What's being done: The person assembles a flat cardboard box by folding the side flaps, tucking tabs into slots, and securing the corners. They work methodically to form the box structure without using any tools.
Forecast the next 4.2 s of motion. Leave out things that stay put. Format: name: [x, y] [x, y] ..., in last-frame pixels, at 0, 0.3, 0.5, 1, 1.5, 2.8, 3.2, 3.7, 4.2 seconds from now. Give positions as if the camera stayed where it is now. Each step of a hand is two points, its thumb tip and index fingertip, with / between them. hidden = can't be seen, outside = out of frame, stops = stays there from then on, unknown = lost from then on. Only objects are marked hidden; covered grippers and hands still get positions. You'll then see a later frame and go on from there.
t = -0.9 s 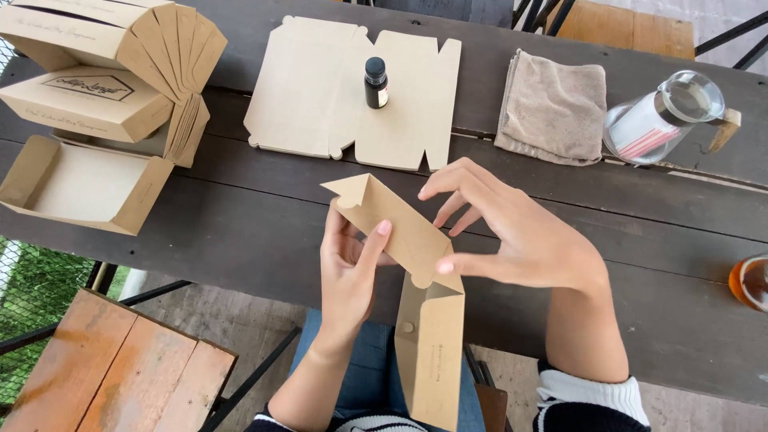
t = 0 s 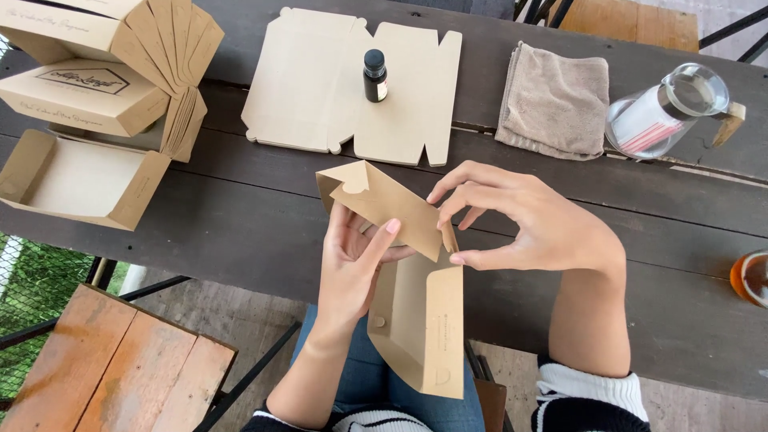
partly folded brown cardboard box: [414, 274] [414, 269] [414, 266] [414, 265] [417, 264] [410, 262] [413, 263] [422, 283] [436, 300]
left hand: [395, 223]/[375, 183] [403, 226]/[382, 189] [400, 223]/[381, 183] [400, 227]/[372, 185] [403, 225]/[376, 183] [396, 222]/[371, 184] [393, 222]/[369, 185] [414, 233]/[407, 194] [441, 245]/[445, 217]
right hand: [450, 259]/[443, 237] [437, 251]/[447, 232] [427, 227]/[447, 227] [423, 215]/[451, 220] [424, 220]/[441, 208] [419, 239]/[421, 210] [419, 239]/[414, 210] [433, 212]/[427, 194] [434, 193]/[396, 182]

